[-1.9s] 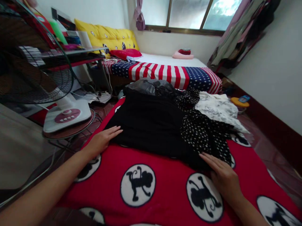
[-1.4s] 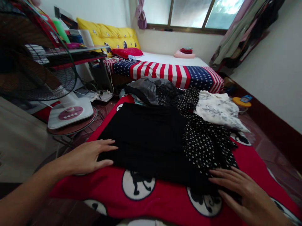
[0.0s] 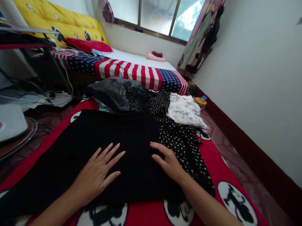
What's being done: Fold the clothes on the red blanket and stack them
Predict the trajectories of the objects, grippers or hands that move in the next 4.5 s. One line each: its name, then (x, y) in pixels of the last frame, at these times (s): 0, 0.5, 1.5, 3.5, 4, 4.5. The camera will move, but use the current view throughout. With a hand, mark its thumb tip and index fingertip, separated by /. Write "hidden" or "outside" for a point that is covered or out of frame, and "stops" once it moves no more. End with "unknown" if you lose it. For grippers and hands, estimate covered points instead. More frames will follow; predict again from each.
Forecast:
black top with polka-dot sleeves: (125, 154) (125, 154) (129, 155) (131, 153) (132, 152) (133, 147)
right hand: (154, 152)/(152, 144) (175, 124)/(179, 129) (175, 150)/(174, 147) (166, 173)/(165, 167) (201, 178)/(198, 172) (198, 175)/(194, 171)

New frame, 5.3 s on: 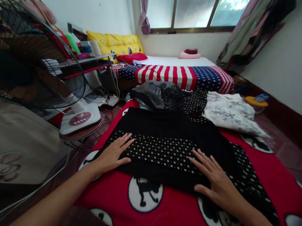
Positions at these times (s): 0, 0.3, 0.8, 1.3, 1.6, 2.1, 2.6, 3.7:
left hand: (130, 158)/(134, 140) (140, 135)/(142, 131) (158, 132)/(159, 124) (158, 132)/(159, 124) (156, 129)/(157, 127) (134, 145)/(133, 136) (122, 154)/(123, 151) (118, 145)/(117, 143)
right hand: (193, 182)/(189, 158) (200, 159)/(195, 154) (202, 104)/(203, 103) unknown

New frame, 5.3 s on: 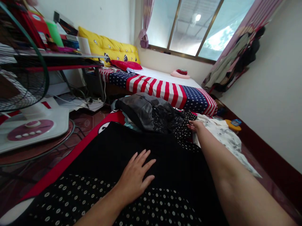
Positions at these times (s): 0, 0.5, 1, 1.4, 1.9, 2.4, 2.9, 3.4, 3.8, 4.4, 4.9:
black top with polka-dot sleeves: (144, 176) (144, 181) (140, 193) (141, 195) (146, 190) (146, 202) (141, 206) (141, 209) (142, 206) stops
left hand: (151, 175)/(156, 160) (151, 174)/(156, 161) (145, 167)/(152, 167) (143, 167)/(150, 168) (119, 137)/(131, 130) (106, 136)/(112, 135) (93, 159)/(100, 160) (98, 166)/(96, 166) (121, 173)/(121, 150) (113, 146)/(104, 136) (101, 139)/(99, 138)
right hand: (189, 117)/(189, 119) (206, 116)/(208, 115) unknown

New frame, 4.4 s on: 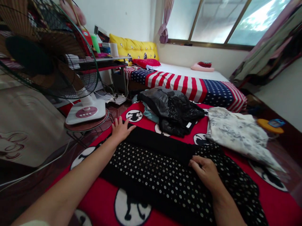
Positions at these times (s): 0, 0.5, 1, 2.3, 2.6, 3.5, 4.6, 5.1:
black top with polka-dot sleeves: (158, 168) (157, 168) (159, 167) (162, 170) (164, 169) (166, 170) (161, 170) (162, 167)
left hand: (137, 126)/(130, 119) (129, 121)/(127, 120) (182, 157)/(192, 152) (126, 120)/(136, 118) (135, 130)/(135, 125) (172, 147)/(175, 140) (147, 153)/(149, 143) (135, 126)/(130, 125)
right hand: (191, 160)/(193, 170) (190, 160)/(193, 170) (196, 157)/(194, 162) (175, 164)/(173, 157) (226, 150)/(221, 146) (200, 153)/(197, 143) (211, 178)/(208, 175) (213, 154)/(213, 155)

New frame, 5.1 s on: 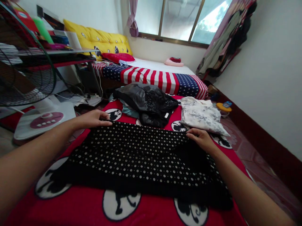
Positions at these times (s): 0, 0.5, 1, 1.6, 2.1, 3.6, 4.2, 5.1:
black top with polka-dot sleeves: (146, 157) (145, 159) (144, 158) (146, 159) (145, 156) (146, 155) (146, 155) (138, 151)
left hand: (114, 124)/(108, 125) (112, 124)/(104, 124) (146, 143)/(149, 135) (138, 147)/(141, 137) (83, 135)/(94, 134) (144, 145)/(149, 133) (144, 153)/(152, 145) (116, 142)/(124, 140)
right hand: (186, 135)/(186, 136) (182, 133)/(183, 132) (180, 144)/(176, 141) (173, 143)/(169, 142) (163, 151)/(159, 152) (191, 139)/(190, 135) (200, 141)/(196, 139) (191, 141)/(196, 133)

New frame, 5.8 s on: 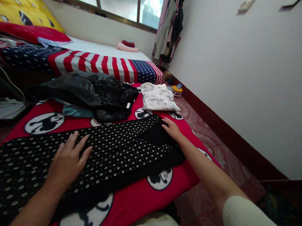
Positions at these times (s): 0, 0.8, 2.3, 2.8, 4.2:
left hand: (89, 149)/(91, 136) (147, 150)/(149, 148) (148, 160)/(152, 153) (148, 158)/(151, 156) (103, 164)/(96, 144)
right hand: (163, 125)/(161, 119) (169, 149)/(167, 149) (170, 152)/(171, 148) (165, 151)/(162, 144) (146, 161)/(158, 141)

